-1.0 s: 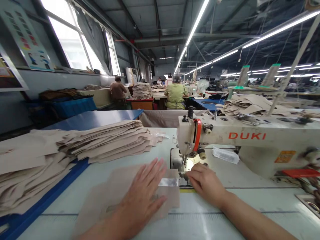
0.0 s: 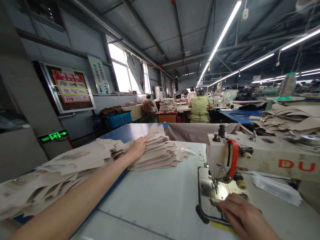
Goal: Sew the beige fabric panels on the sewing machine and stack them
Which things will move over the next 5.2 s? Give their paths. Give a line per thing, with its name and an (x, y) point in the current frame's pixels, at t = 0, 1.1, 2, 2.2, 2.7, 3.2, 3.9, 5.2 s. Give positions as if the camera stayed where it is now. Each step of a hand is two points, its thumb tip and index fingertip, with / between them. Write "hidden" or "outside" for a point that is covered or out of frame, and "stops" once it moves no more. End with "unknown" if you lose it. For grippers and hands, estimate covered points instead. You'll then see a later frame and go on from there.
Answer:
beige fabric panel: (80, 157) hidden (171, 202) (169, 204) (172, 194) (173, 187) (172, 188) (169, 198)
right hand: (223, 208)/(216, 211) (221, 210)/(216, 213) (221, 206)/(216, 209) (216, 220)/(211, 218) (218, 215)/(214, 215) (285, 188)/(282, 189) (289, 189)/(287, 194) (216, 218)/(210, 217)

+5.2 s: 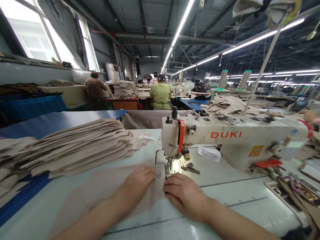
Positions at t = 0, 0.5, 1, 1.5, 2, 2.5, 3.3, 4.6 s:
beige fabric panel: (110, 200) (112, 197) (113, 197) (114, 195) (114, 196) (114, 196) (120, 191) (126, 183)
small white label: (157, 176) (161, 170) (160, 173) (161, 172) (161, 172) (161, 172) (147, 171) (150, 166)
left hand: (152, 175)/(157, 181) (157, 177)/(160, 182) (155, 180)/(159, 183) (158, 179)/(161, 184) (158, 180)/(162, 184) (156, 181)/(162, 183) (162, 184)/(170, 175) (166, 177)/(172, 170)
right hand: (167, 195)/(162, 196) (166, 200)/(161, 199) (166, 199)/(162, 201) (166, 200)/(162, 201) (166, 200)/(162, 201) (169, 188)/(166, 188) (171, 179)/(172, 181) (173, 173)/(173, 175)

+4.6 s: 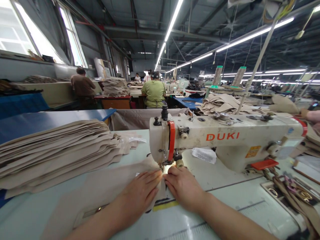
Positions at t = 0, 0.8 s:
left hand: (156, 187)/(164, 177) (157, 179)/(163, 171)

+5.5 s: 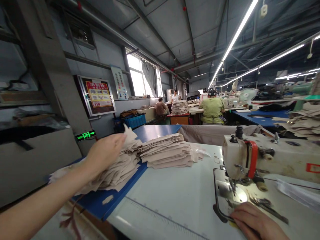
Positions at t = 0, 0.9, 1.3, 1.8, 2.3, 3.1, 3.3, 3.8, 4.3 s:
beige fabric panel: hidden (186, 198) (186, 193) (189, 185) (187, 185) (187, 195) (184, 193) stops

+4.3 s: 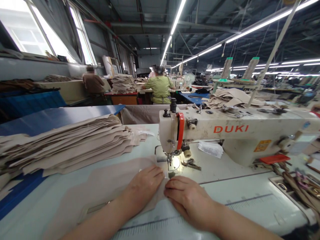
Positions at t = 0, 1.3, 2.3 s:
beige fabric panel: (109, 196) (117, 190) (120, 183)
small white label: (163, 171) (146, 167) (149, 163)
left hand: (160, 177)/(162, 183) (165, 179)/(171, 171) (167, 173)/(172, 166)
right hand: (168, 199)/(163, 202) (173, 173)/(172, 176) (173, 172)/(172, 172)

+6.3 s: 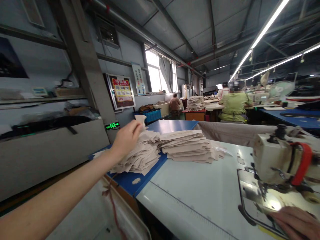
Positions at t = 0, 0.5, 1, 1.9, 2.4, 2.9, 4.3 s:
beige fabric panel: (140, 124) (195, 193) (204, 186) (211, 180) (210, 178) (210, 178) (205, 184)
small white label: hidden hidden hidden hidden hidden outside (253, 200)
left hand: (141, 127)/(143, 129) (230, 215)/(234, 220) (242, 208)/(243, 191) (249, 214)/(252, 193) (247, 212)/(253, 192) (248, 213)/(253, 193) (243, 195)/(247, 202)

